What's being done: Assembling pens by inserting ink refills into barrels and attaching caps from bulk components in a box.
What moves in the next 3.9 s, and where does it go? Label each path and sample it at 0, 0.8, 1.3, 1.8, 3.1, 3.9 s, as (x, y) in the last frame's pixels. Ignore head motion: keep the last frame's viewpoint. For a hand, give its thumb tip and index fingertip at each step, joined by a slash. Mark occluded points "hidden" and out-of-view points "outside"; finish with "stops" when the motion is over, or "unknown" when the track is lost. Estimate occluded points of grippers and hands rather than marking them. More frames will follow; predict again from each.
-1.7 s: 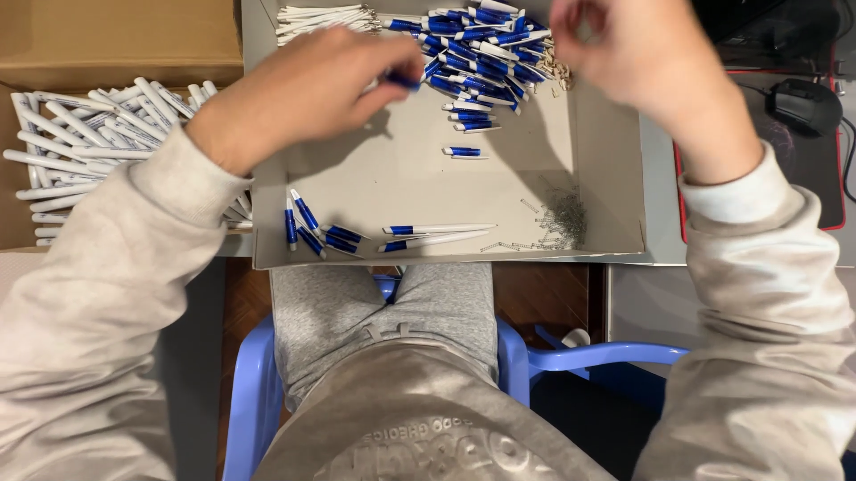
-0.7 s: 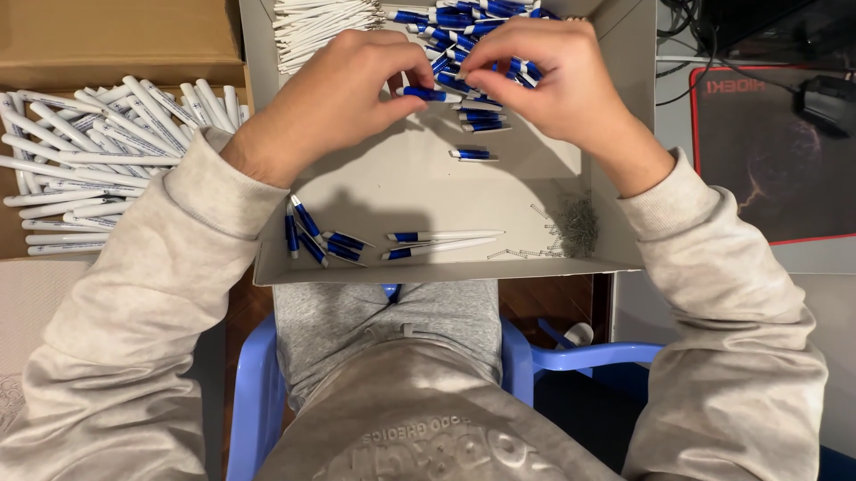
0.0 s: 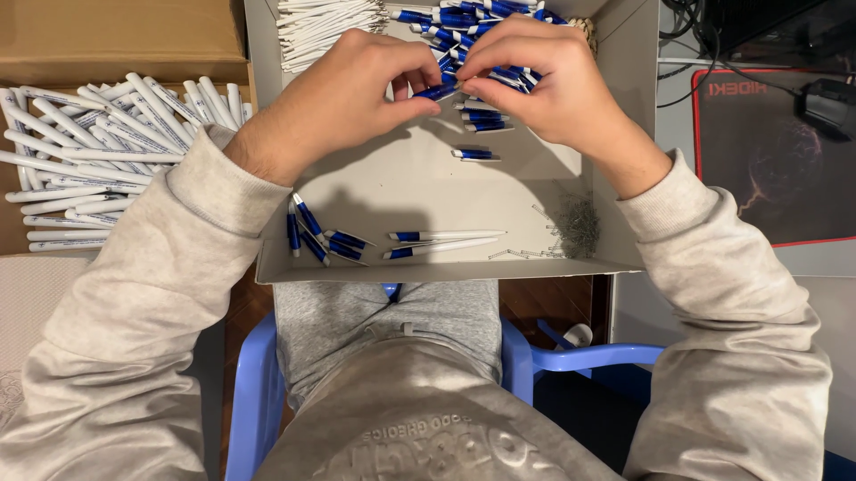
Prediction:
blue pen cap with white clip: (437, 91) (442, 87) (446, 87) (444, 92) (397, 134) (375, 158)
left hand: (438, 114)/(433, 89) (442, 111)/(433, 88) (447, 107)/(442, 91) (438, 117)/(452, 71) (387, 150)/(387, 138) (379, 123)/(365, 108)
right hand: (460, 84)/(463, 77) (461, 81)/(462, 74) (462, 80)/(467, 82) (462, 85)/(460, 82) (542, 206)/(557, 207) (547, 158)/(545, 156)

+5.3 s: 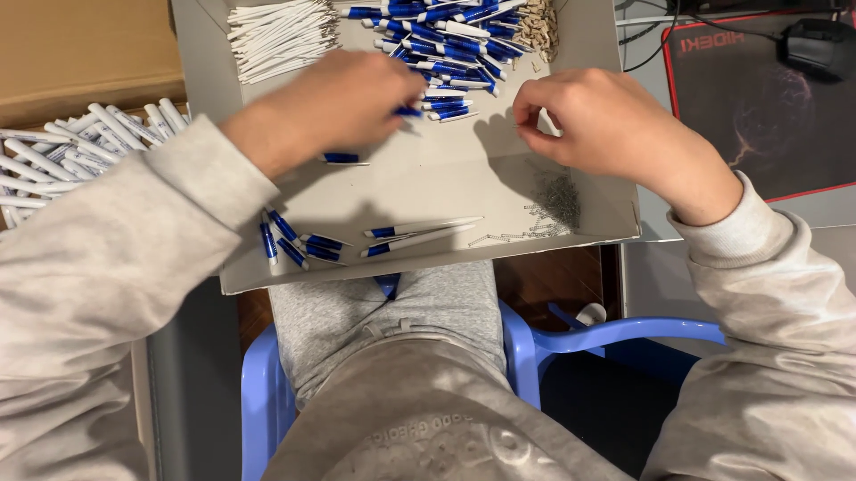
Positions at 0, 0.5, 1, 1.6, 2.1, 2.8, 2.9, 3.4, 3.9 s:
blue pen cap with white clip: (408, 112) (430, 118) (423, 116) stops
thin white ink refill: hidden hidden hidden hidden hidden (386, 54) (386, 55) (402, 75) (416, 40)
left hand: (399, 122)/(399, 115) (415, 117)/(426, 92) (282, 58)/(299, 58) (300, 57)/(296, 45) (389, 33)/(389, 32) (377, 56)/(367, 52) (378, 58)/(368, 53) (406, 85)/(389, 64) (348, 66)/(348, 69)
right hand: (533, 128)/(528, 127) (526, 133)/(524, 132) (525, 133)/(522, 131) (532, 115)/(527, 113) (464, 9)/(469, 17) (434, 44)/(433, 44) (434, 45)/(433, 43) (418, 74)/(420, 69) (448, 35)/(446, 44)

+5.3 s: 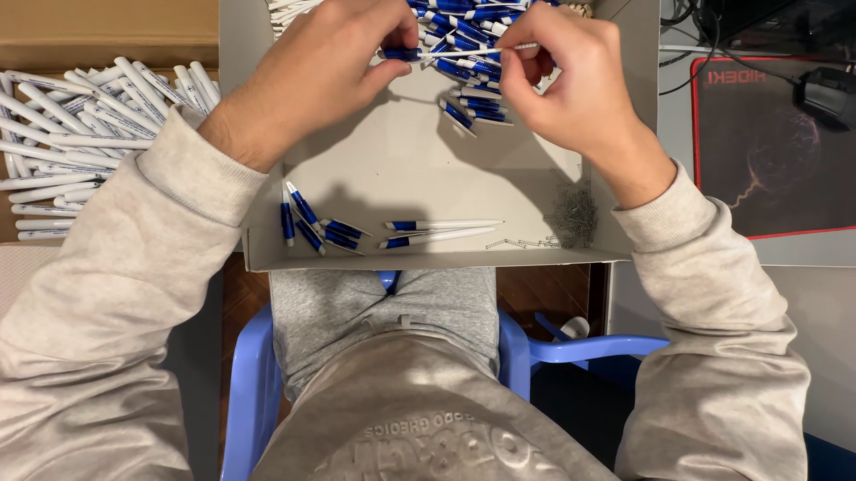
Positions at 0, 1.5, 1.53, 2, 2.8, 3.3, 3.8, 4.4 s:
blue pen cap with white clip: (401, 55) (85, 50) (102, 61) (144, 82) (416, 23) (397, 69) (386, 62) (388, 66)
thin white ink refill: (479, 52) (454, 69) (455, 70) (453, 89) (436, 132) (453, 83) (442, 60) (439, 67)
white pen barrel: hidden hidden hidden (184, 94) (465, 51) (484, 25) (532, 7) (523, 6)
small metal spring: hidden hidden hidden (402, 126) (375, 180) hidden hidden hidden
left hand: (404, 68)/(402, 45) (139, 85)/(153, 62) (139, 85)/(153, 62) (169, 98)/(173, 85) (474, 66)/(448, 63) (446, 99)/(436, 108) (440, 76)/(432, 94) (438, 79)/(431, 94)
right hand: (514, 53)/(512, 63) (490, 60)/(482, 68) (490, 61)/(481, 69) (480, 72)/(476, 80) (463, 114)/(455, 114) (467, 74)/(463, 75) outside (510, 19)/outside

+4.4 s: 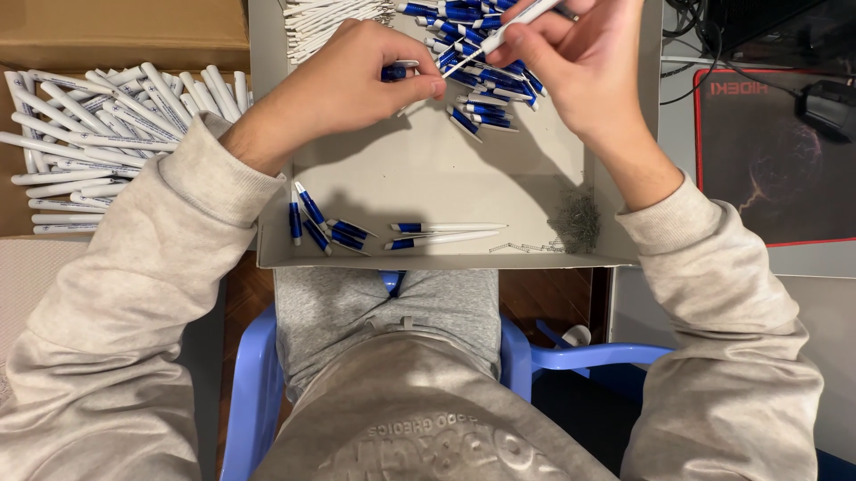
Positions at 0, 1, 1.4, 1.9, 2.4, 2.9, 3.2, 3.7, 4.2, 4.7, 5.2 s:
blue pen cap with white clip: (396, 72) (376, 5) (386, 27) (397, 52) (399, 65) (398, 83) (402, 71) (407, 54) (401, 53) stops
white pen barrel: (527, 16) (461, 67) (482, 39) (478, 48) (472, 57) (469, 68) (475, 57) (481, 45) (481, 49) (475, 62) (474, 64)
left hand: (444, 85)/(437, 100) (445, 11)/(405, 17) unknown
right hand: (514, 28)/outside (474, 77)/(458, 69) (495, 54)/(484, 38) (498, 52)/(479, 41) (493, 59)/(472, 48) (485, 69)/(466, 51) (493, 58)/(482, 50) (503, 33)/(493, 37) (491, 56)/(495, 48) (485, 57)/(491, 75) (486, 59)/(487, 65)

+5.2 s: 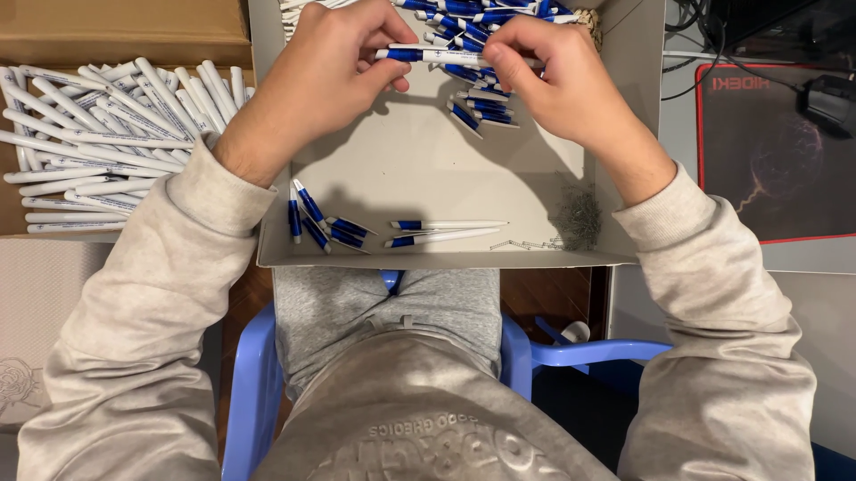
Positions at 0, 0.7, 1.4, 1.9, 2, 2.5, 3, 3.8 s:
blue pen cap with white clip: (403, 55) (401, 57) (402, 58) (401, 61) (402, 64) (402, 122) (405, 219) (405, 219)
white pen barrel: (476, 59) (474, 60) (477, 58) (473, 60) (474, 66) (458, 118) (449, 212) (460, 220)
blue pen cap with white clip: (309, 203) (309, 203) (309, 203) (309, 203) (309, 203) (309, 203) (309, 203) (353, 159)
left hand: (403, 63)/(408, 52) (403, 65)/(407, 57) (408, 66)/(407, 60) (407, 70)/(406, 64) (410, 71)/(405, 67) (394, 139)/(408, 80) (303, 158)/(303, 171) (330, 158)/(344, 162)
right hand: (487, 54)/(489, 60) (487, 51)/(488, 71) (483, 64)/(483, 50) (489, 52)/(493, 81) (481, 69)/(483, 63) (473, 119)/(473, 135) (459, 214)/(460, 198) (588, 88)/(600, 97)

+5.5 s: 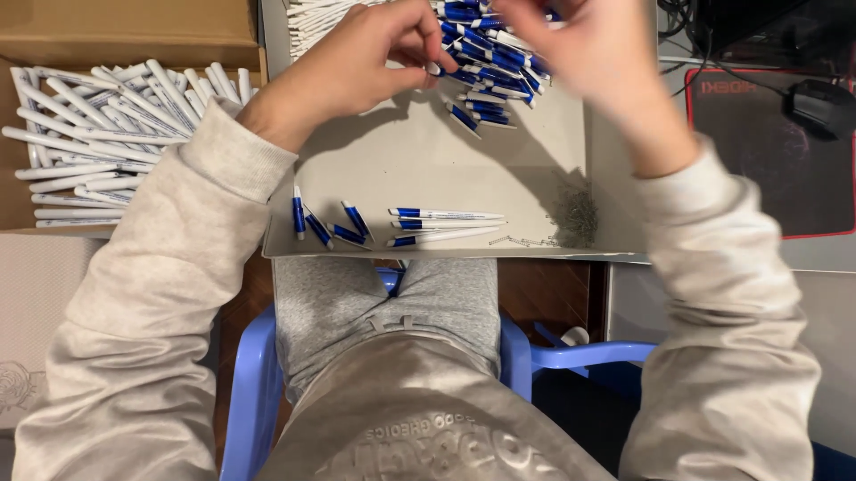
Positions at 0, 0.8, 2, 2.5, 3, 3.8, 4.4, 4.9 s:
blue pen cap with white clip: (436, 67) (436, 72) (447, 45) (446, 40) (438, 63) (393, 144) stops
left hand: (429, 80)/(426, 57) (426, 83)/(430, 65) (443, 77)/(447, 53) (445, 70)/(443, 49) (432, 83)/(428, 65) (388, 154)/(389, 137) (317, 55)/(332, 61) (326, 54)/(315, 60)
right hand: outside/(518, 3) (444, 70)/(451, 68) (464, 51)/(462, 44) (456, 40)/(461, 42) (528, 10)/(518, 36) (563, 169)/(562, 179) (537, 61)/(531, 54) (499, 55)/(496, 59)

